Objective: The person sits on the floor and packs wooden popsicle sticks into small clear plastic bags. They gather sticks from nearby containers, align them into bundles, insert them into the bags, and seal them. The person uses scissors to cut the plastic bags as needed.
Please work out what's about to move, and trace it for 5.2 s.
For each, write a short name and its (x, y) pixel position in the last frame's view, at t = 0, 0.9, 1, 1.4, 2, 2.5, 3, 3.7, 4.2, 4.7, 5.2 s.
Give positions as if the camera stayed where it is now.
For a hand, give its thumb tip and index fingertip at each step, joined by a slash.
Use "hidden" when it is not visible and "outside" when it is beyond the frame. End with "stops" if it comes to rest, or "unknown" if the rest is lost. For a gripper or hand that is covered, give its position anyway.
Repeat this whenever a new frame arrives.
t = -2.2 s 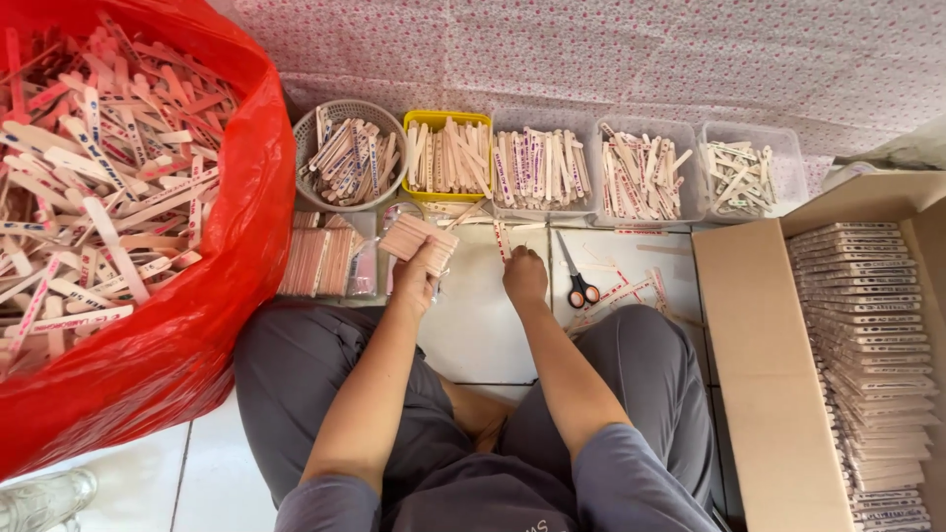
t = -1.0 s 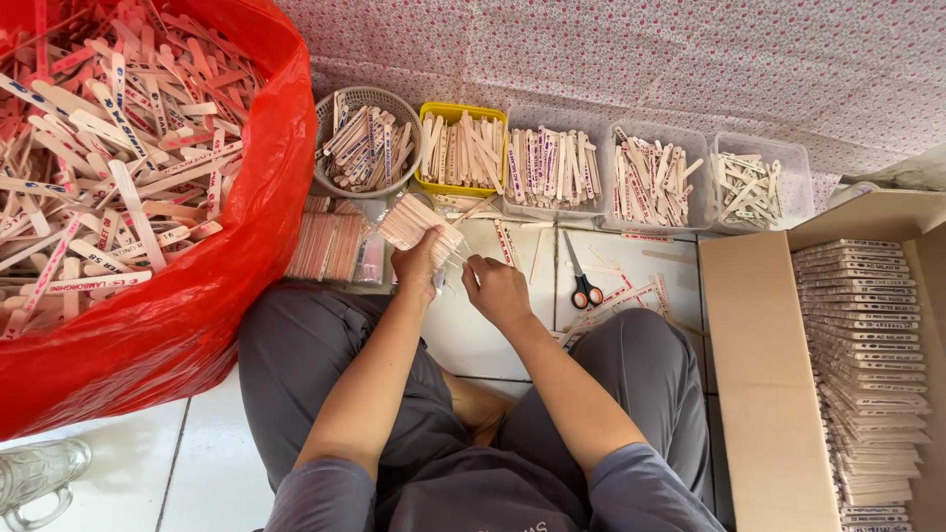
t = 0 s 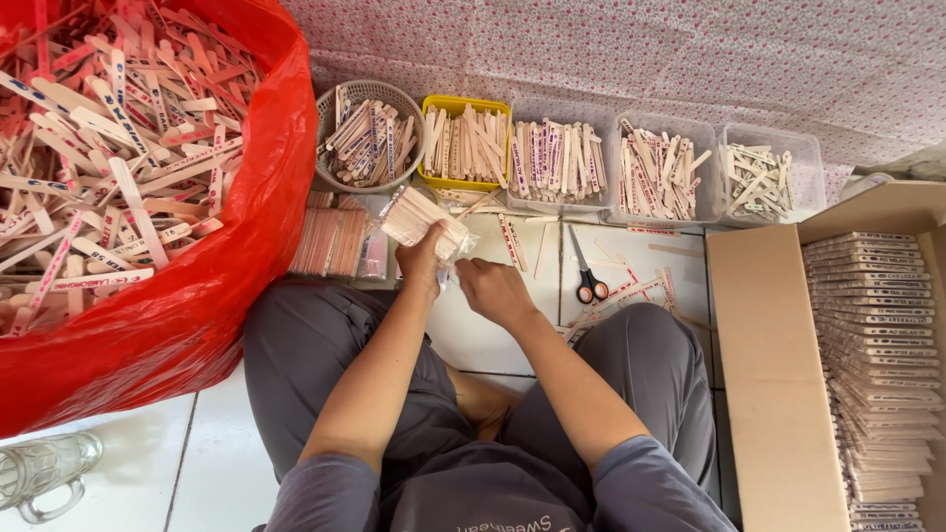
single wooden popsicle stick: (449, 265) (468, 252) (467, 252) (459, 252) (457, 252) (458, 251) (458, 251) (456, 250) (458, 253) hidden hidden
left hand: (442, 234)/(422, 232) (453, 223)/(441, 221) (453, 225)/(442, 222) (453, 219)/(428, 217) (448, 220)/(408, 213) (453, 221)/(410, 209) (445, 216)/(406, 212) (451, 217)/(408, 210) (457, 222)/(412, 211) (458, 229)/(415, 212) (464, 235)/(419, 208)
right hand: (465, 275)/(465, 277) (480, 261)/(479, 264) (478, 262)/(478, 266) (470, 263)/(471, 265) (470, 264)/(469, 266) (472, 265)/(471, 266) (470, 261)/(470, 264) (468, 259)/(469, 263) (469, 261)/(472, 265) (471, 267)/(467, 267) (475, 266)/(473, 270)

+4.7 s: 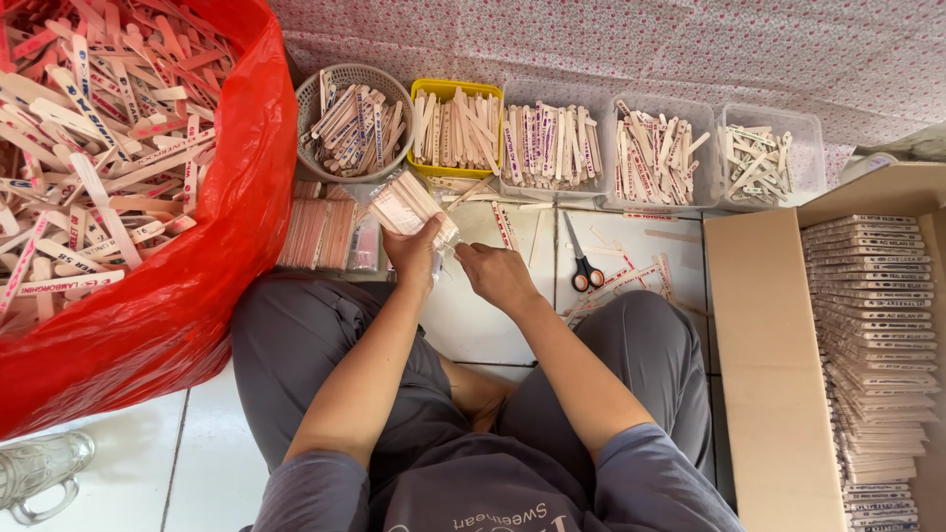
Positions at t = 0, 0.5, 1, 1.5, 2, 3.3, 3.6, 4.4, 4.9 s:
clear plastic bag of popsicle sticks: (412, 210) (419, 208) (425, 207) (422, 217) (458, 216) (489, 236) (492, 237) (490, 228) (489, 229)
left hand: (451, 217)/(405, 200) (456, 223)/(410, 196) (465, 217)/(429, 203) (453, 216)/(418, 208) (446, 209)/(428, 206) (493, 219)/(477, 209) (492, 222)/(475, 214) (482, 210)/(470, 203) (490, 226)/(470, 206)
right hand: (463, 256)/(459, 257) (468, 256)/(466, 260) (466, 248)/(468, 250) (471, 251)/(472, 250) (502, 230)/(505, 232) (552, 221)/(545, 223) (555, 222)/(546, 232) (530, 216)/(525, 211) (511, 225)/(516, 232)

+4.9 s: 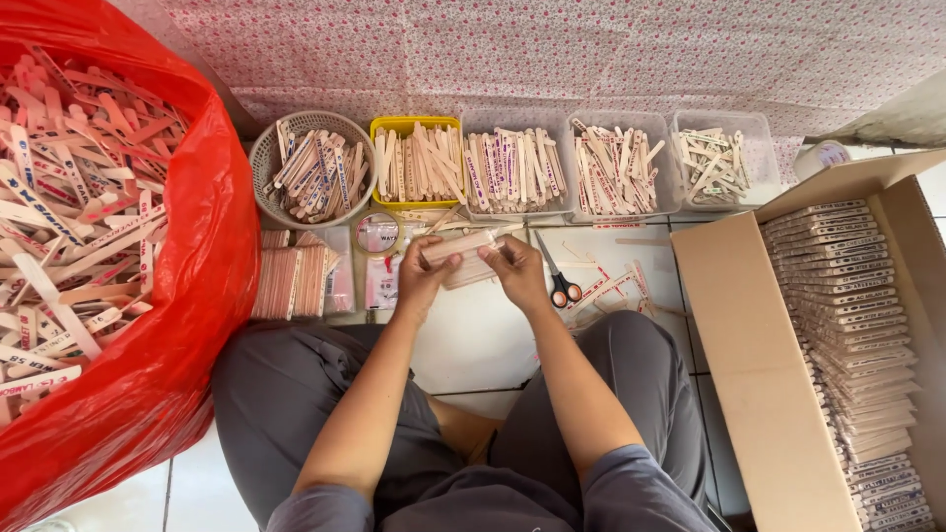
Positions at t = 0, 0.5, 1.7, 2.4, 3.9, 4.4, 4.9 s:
clear plastic bag of popsicle sticks: (461, 257) (472, 272) (460, 269) (459, 269) (469, 278) (460, 269) (456, 272)
left hand: (461, 255)/(440, 236) (464, 282)/(462, 272) (461, 262)/(456, 265) (465, 274)/(459, 271) (469, 263)/(462, 258) (446, 240)/(448, 247) (433, 236)/(441, 239)
right hand: (482, 252)/(488, 257) (467, 266)/(471, 256) (469, 258)/(462, 263) (462, 271)/(455, 280) (474, 252)/(478, 249) (463, 266)/(464, 259) (471, 264)/(467, 265)

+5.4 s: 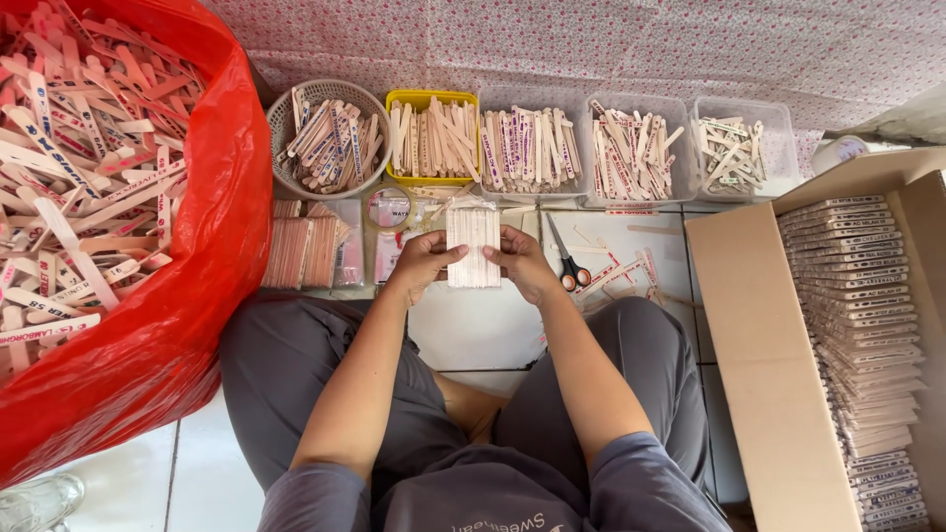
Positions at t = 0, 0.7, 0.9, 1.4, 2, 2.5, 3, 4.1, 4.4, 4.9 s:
clear plastic bag of popsicle sticks: (473, 247) (486, 254) (486, 269) stops
black and orange scissors: (568, 262) (568, 262) (568, 262) (568, 262) (568, 262) (568, 262) (568, 262) (552, 253) (545, 260) (513, 272)
roll of clear tape: (390, 207) (390, 207) (386, 204) (419, 214) (463, 226) (473, 255) (472, 272) (449, 267) (439, 266) (434, 282)
pink and white printed packet: (393, 257) (393, 257) (393, 257) (431, 254) (417, 251) stops
left hand: (467, 247)/(463, 239) (447, 239)/(433, 227) (401, 226)/(398, 208) (420, 240)/(423, 228) (462, 256)/(464, 246) (477, 264)/(480, 222) (477, 267)/(479, 236) (447, 244)/(443, 212) (442, 244)/(432, 207) (446, 263)/(446, 224)
right hand: (477, 246)/(478, 236) (489, 248)/(492, 236) (501, 258)/(511, 236) (480, 240)/(480, 219) (489, 223)/(490, 218) (482, 230)/(488, 234) (477, 232)/(484, 233) (551, 280)/(566, 264) (545, 287)/(553, 280) (524, 300)/(512, 275)

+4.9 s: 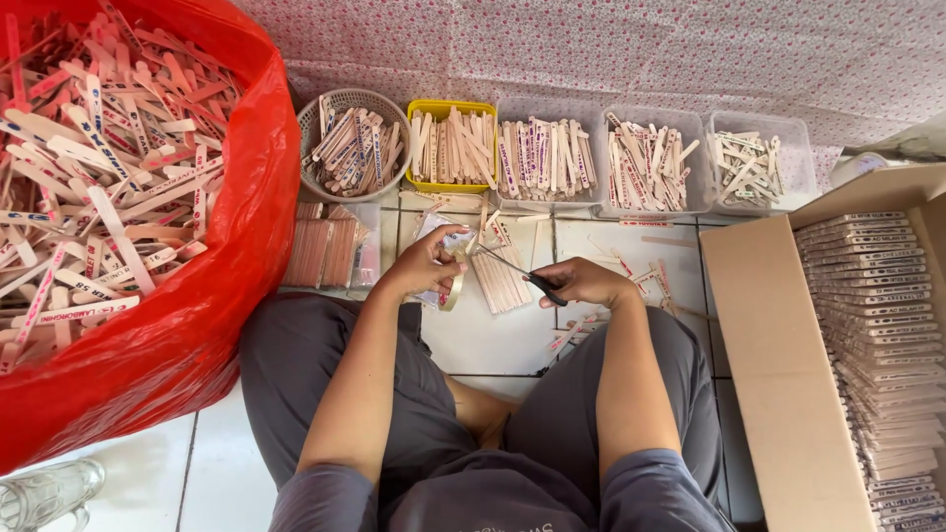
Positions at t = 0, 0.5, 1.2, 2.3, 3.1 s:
clear plastic bag of popsicle sticks: (503, 279) (503, 279) (503, 279) (500, 246) (503, 244)
black and orange scissors: (529, 278) (525, 281) (574, 264) stops
roll of clear tape: (451, 285) (455, 288) (407, 208) stops
left hand: (463, 268)/(464, 230) (470, 273)/(471, 233) (415, 228)/(433, 194) (479, 252)/(465, 225) (483, 250)/(480, 228)
right hand: (539, 306)/(527, 281) (534, 308)/(526, 281) (576, 283)/(587, 276) (514, 242)/(520, 226) (514, 247)/(516, 241)

